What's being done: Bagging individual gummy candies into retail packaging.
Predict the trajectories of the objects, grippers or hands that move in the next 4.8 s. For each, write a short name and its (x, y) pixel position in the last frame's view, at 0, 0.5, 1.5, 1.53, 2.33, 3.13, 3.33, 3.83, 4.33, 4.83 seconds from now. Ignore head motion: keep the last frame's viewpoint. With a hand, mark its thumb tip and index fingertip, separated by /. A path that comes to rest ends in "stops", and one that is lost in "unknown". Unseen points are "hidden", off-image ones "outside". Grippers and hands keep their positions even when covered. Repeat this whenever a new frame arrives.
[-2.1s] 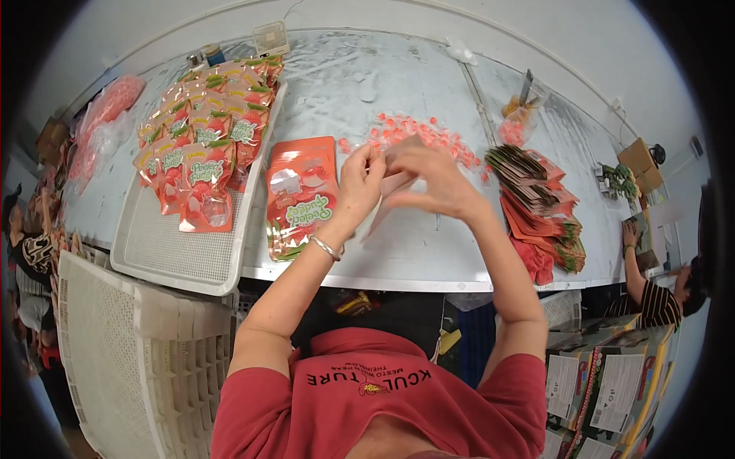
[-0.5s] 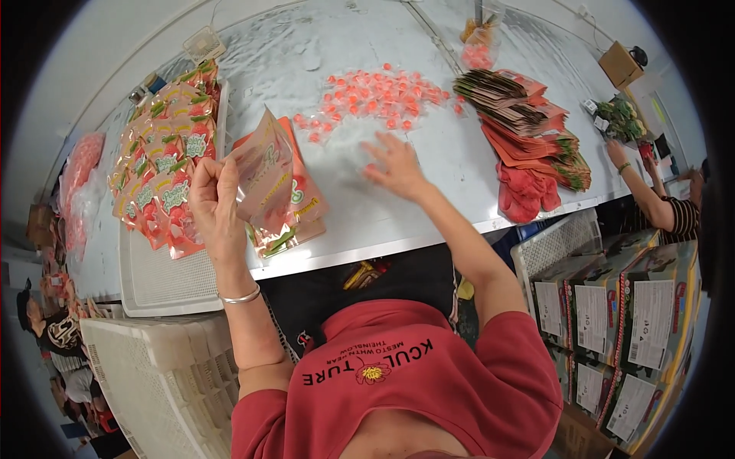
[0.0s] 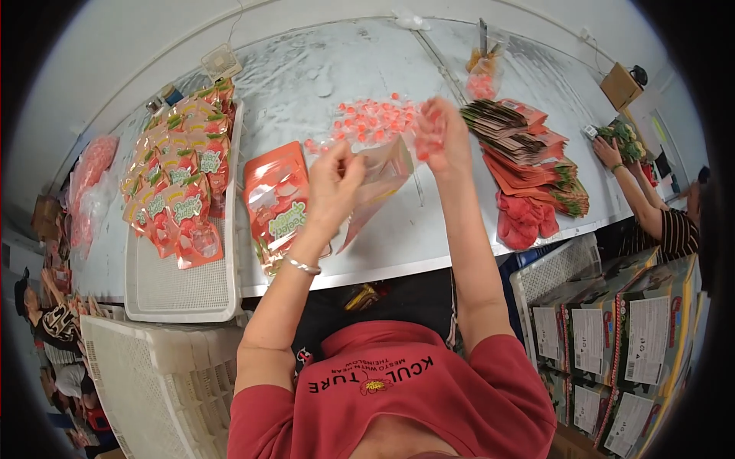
red peach gummy pouch: (374, 186) (368, 176) (287, 218) (289, 218) (296, 229) (303, 225) (312, 206) (383, 178) (371, 180) (367, 191)
handful of wrapped pink gummies: hidden hidden (395, 190) (395, 190) (395, 190) (396, 193) (385, 206) (414, 112) (352, 130) hidden
left hand: (356, 159)/(346, 172) (354, 142)/(349, 160) (253, 202)/(249, 223) (255, 203)/(251, 224) (258, 214)/(255, 232) (263, 205)/(258, 224) (270, 182)/(265, 202) (367, 142)/(360, 155) (349, 141)/(348, 154) (330, 134)/(347, 147)
right hand: (428, 105)/(424, 108) (369, 180)/(375, 159) (382, 170)/(382, 158) (382, 158)/(381, 148) (407, 147)/(403, 145) (374, 214)/(373, 184) (374, 217)/(372, 204) (410, 91)/(403, 98) (359, 124)/(361, 121) (390, 194)/(386, 178)

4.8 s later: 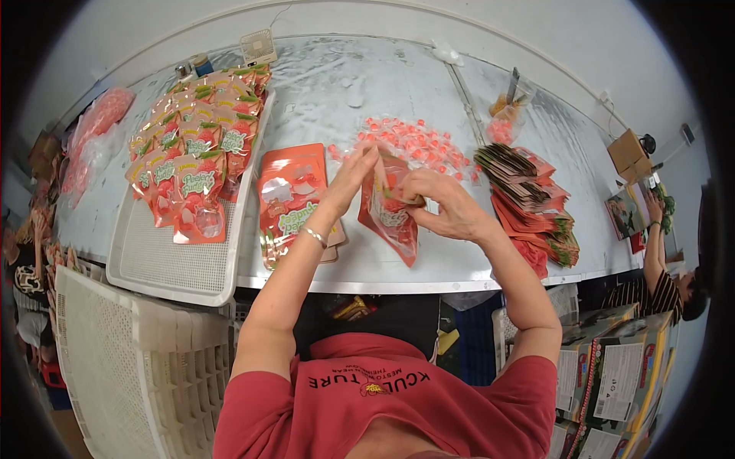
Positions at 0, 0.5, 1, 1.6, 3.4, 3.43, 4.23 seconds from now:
red peach gummy pouch: (390, 207) (397, 218) (372, 211) (367, 223) (172, 193) (171, 192) (174, 201)
left hand: (367, 145)/(377, 161) (393, 172)/(398, 188) (362, 177)/(377, 179) (363, 196)/(365, 190) (213, 201)/(170, 188) (212, 201)/(170, 188) (301, 225)/(294, 226)
right hand: (413, 214)/(412, 198) (418, 228)/(426, 211) (408, 197)/(408, 186) (390, 202)/(389, 194) (434, 149)/(454, 138) (438, 152)/(458, 142) (346, 209)/(345, 189)

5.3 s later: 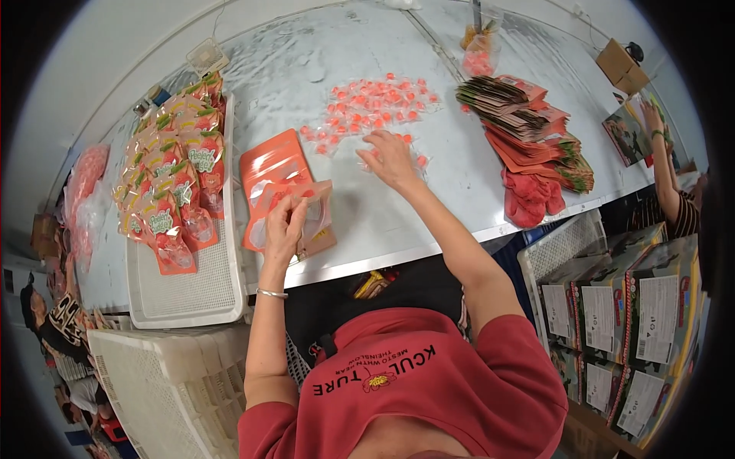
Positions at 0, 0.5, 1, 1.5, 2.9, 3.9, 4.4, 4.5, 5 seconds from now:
red peach gummy pouch: (293, 209) (288, 208) (286, 211) (285, 212) (349, 164) (312, 122) (280, 217) (274, 225) (287, 227)
handful of wrapped pink gummies: (388, 158) (391, 178) (391, 178) (391, 178) (342, 137) hidden hidden hidden hidden
handful of wrapped pink gummies: hidden hidden hidden hidden hidden hidden (368, 132) (375, 149) (394, 177)
left hand: (304, 203)/(297, 217) (273, 199)/(277, 212) (269, 197)/(271, 217) (267, 198)/(271, 217) (336, 132)/(335, 137) (286, 96)/(283, 111) (229, 191)/(232, 212) (226, 199)/(227, 217) (242, 198)/(243, 224)
right hand: (362, 154)/(366, 141) (420, 153)/(419, 146) (433, 145)/(435, 142) (430, 151)/(435, 148) (354, 139)/(353, 131) (333, 161)/(323, 137) (353, 149)/(356, 136) (356, 167)/(360, 150) (454, 160)/(451, 150)

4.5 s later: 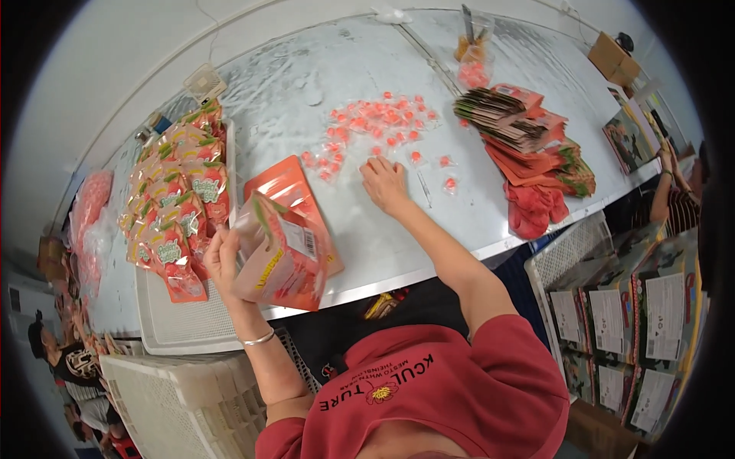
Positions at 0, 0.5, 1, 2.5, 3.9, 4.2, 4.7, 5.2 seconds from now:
red peach gummy pouch: (283, 252) (298, 257) (293, 259) (350, 186) (312, 234) (306, 241) (325, 221) (374, 206)
handful of wrapped pink gummies: (379, 170) (400, 199) (392, 197) (355, 170) hidden hidden hidden hidden
handful of wrapped pink gummies: hidden hidden hidden hidden (398, 189) (398, 189) (402, 164) (360, 169)
left hand: (234, 230)/(236, 248) (251, 231)/(253, 256) (251, 229)/(253, 254) (327, 164)/(328, 177) (270, 216)/(275, 235) (260, 222)/(266, 244) (290, 198)/(296, 218) (339, 153)/(350, 167)
right hand: (361, 189)/(365, 172) (458, 178)/(455, 168) (393, 196)/(393, 174) (362, 156)/(351, 132) (432, 152)/(425, 152) (405, 182)/(409, 157) (385, 163)/(388, 158) (357, 174)/(358, 160)

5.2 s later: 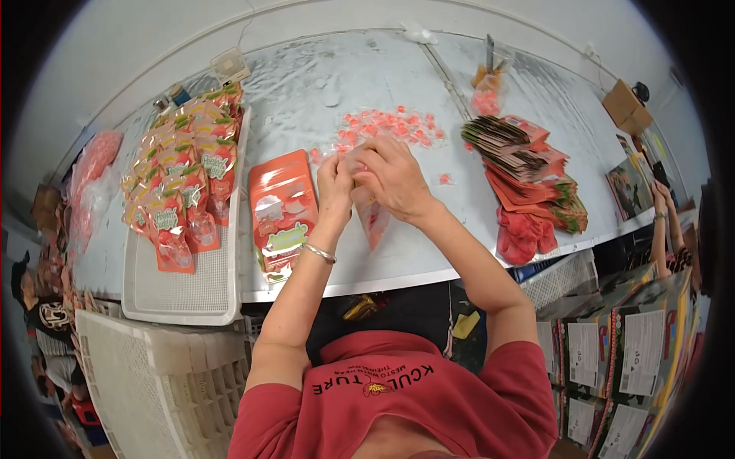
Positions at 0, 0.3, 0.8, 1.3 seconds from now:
red peach gummy pouch: (370, 207) (374, 186) (375, 193) (383, 212)
left hand: (346, 152)/(353, 167) (351, 156)/(349, 174) (346, 157)/(351, 168) (391, 158)/(393, 174)
right hand: (359, 172)/(362, 160) (376, 132)/(372, 128) (375, 212)/(382, 187) (399, 234)/(406, 207)

